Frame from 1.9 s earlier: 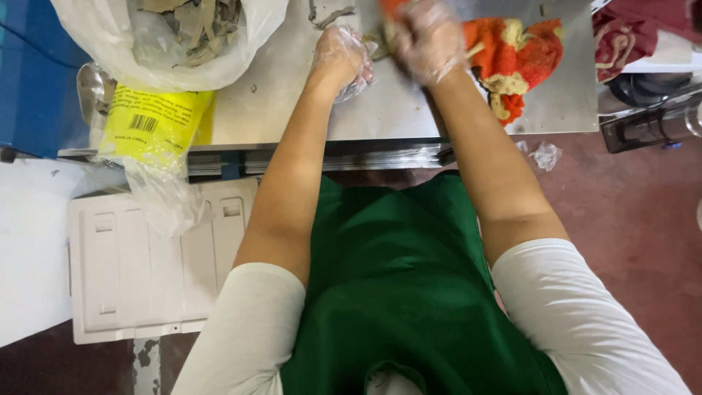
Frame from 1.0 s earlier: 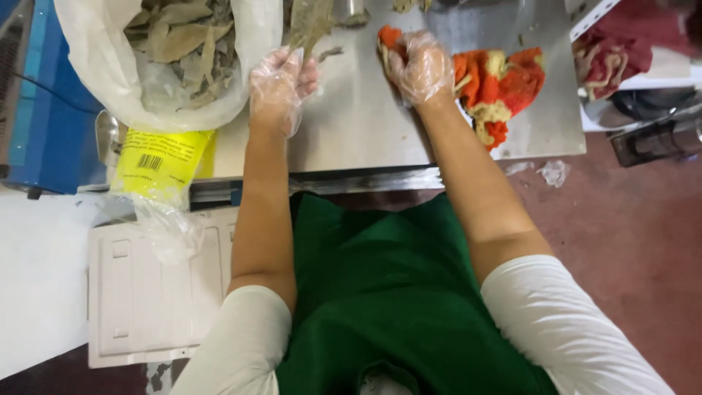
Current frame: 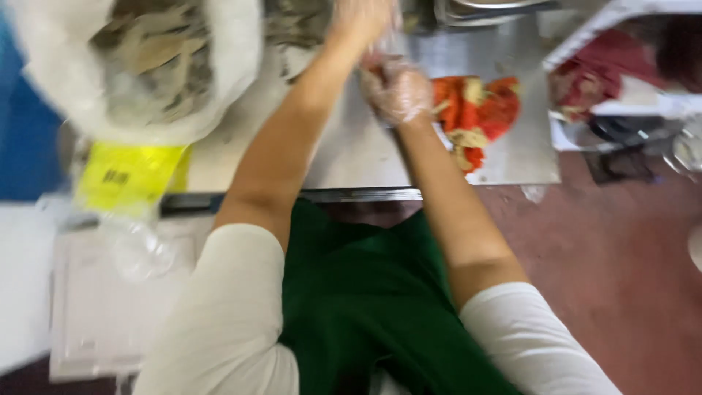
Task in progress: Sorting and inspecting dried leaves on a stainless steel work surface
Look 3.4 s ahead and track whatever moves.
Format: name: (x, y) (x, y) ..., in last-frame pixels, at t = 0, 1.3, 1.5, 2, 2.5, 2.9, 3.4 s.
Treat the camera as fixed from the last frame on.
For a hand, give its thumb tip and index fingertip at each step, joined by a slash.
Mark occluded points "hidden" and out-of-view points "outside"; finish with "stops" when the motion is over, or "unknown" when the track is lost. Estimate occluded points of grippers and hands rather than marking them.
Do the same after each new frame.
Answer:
orange and yellow cloth: (461, 106) (464, 101) (465, 97) (453, 100) (460, 96) (453, 103) (477, 80)
broad olive-brown dried leaf: hidden hidden (330, 110) (354, 99) (361, 90) (364, 78) (371, 82)
right hand: (368, 71)/(370, 63) (375, 69)/(379, 58) (380, 60)/(385, 53) (359, 106)/(358, 101) (382, 80)/(384, 71) (360, 103)/(360, 90) (404, 65)/(409, 70)

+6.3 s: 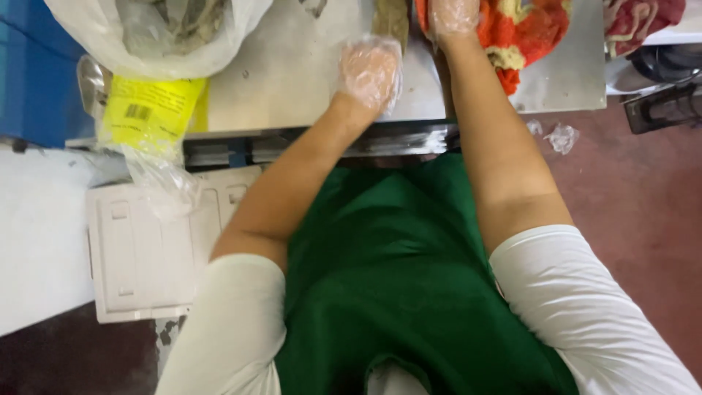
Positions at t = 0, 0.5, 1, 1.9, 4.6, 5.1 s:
orange and yellow cloth: hidden hidden hidden (478, 40) (499, 20) (503, 28)
broad olive-brown dried leaf: (391, 22) (391, 18) (372, 29) (356, 46) (371, 18) (366, 18)
left hand: (391, 59)/(396, 69) (380, 73)/(382, 57) (353, 56)/(355, 65) (348, 73)/(356, 76) (356, 56)/(357, 70) (347, 62)/(353, 64)

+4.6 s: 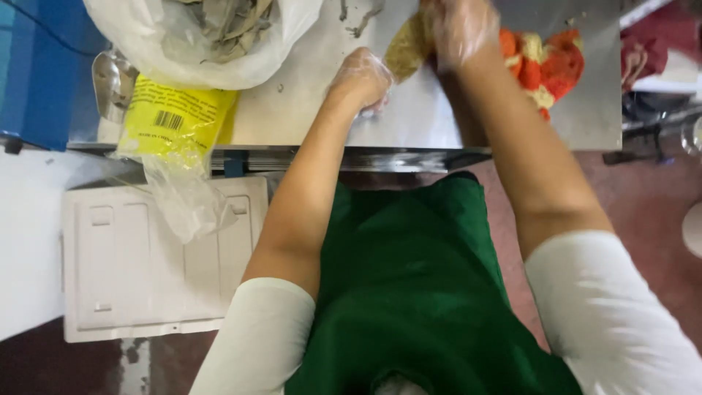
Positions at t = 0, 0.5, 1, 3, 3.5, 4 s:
orange and yellow cloth: (526, 60) (526, 67) hidden (522, 67) (537, 63) (545, 61)
broad olive-brown dried leaf: (408, 47) (409, 48) (420, 21) (428, 57) stops
left hand: (388, 82)/(389, 96) (384, 89)/(388, 91) (383, 58)/(380, 68) (360, 70)/(376, 78) (379, 77)/(392, 84) (412, 79)/(397, 82)
right hand: (433, 24)/(429, 14) outside/(447, 5) unknown

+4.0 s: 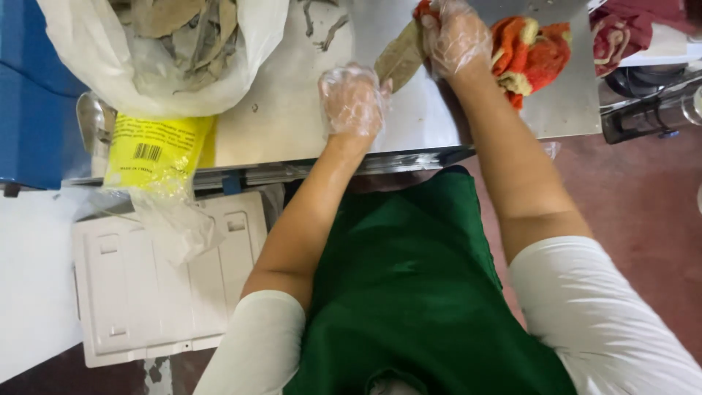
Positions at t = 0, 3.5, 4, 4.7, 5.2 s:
curled gray-green dried leaf: hidden hidden (277, 67) (406, 69) (397, 65)
right hand: (427, 19)/(425, 14) (430, 21)/(439, 18) (428, 19)/(438, 17) (410, 47)/(419, 63) (412, 40)/(412, 60)

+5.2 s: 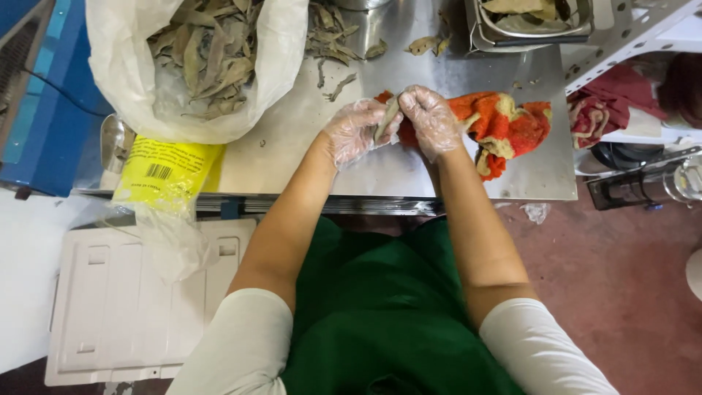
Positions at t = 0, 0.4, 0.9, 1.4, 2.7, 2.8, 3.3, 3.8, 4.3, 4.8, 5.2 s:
left hand: (383, 117)/(389, 112) (386, 122)/(392, 115) (395, 122)/(392, 110) (394, 118)/(383, 120) (395, 122)/(386, 112) (391, 125)/(386, 112) (381, 133)/(386, 111) (378, 119)/(379, 111) (386, 111)/(386, 109) (380, 102)/(385, 108) (375, 95)/(381, 115)
right hand: (400, 97)/(400, 114) (409, 103)/(404, 108) (397, 110)/(403, 112) (405, 101)/(404, 108) (396, 110)/(410, 112) (400, 104)/(415, 114) (401, 100)/(412, 111) (384, 119)/(392, 123) (400, 101)/(406, 118) (391, 108)/(409, 132) (382, 122)/(389, 132)

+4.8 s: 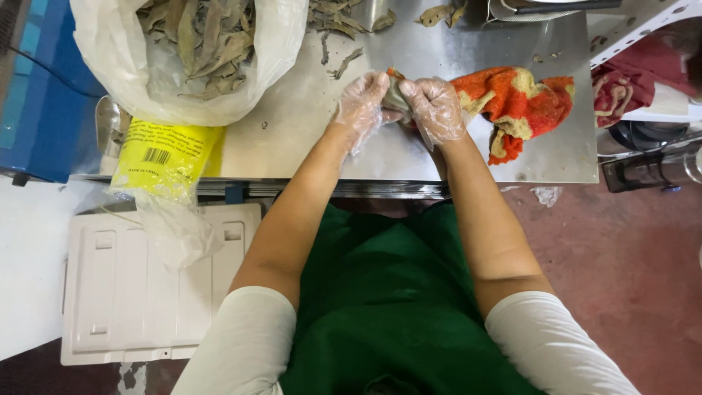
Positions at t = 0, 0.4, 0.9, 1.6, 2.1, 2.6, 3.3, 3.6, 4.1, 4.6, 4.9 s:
curled gray-green dried leaf: (395, 95) (390, 94) (382, 87) (375, 86) (392, 83) (386, 91) (390, 80) (393, 80) (391, 94) (387, 90) (385, 82)
left hand: (390, 80)/(394, 87) (384, 72)/(390, 94) (403, 91)/(395, 92) (389, 79)/(385, 88) (374, 65)/(381, 74) (366, 65)/(373, 81) (384, 75)/(386, 76) (380, 72)/(383, 73) (391, 81)/(393, 89) (373, 68)/(380, 75) (375, 73)/(391, 76)
right hand: (402, 86)/(420, 112) (392, 102)/(399, 112) (395, 98)/(408, 113) (391, 101)/(397, 116) (407, 82)/(410, 112) (405, 83)/(412, 110) (414, 75)/(412, 103) (410, 76)/(413, 105) (402, 91)/(406, 103) (401, 88)/(409, 108) (404, 85)/(407, 98)

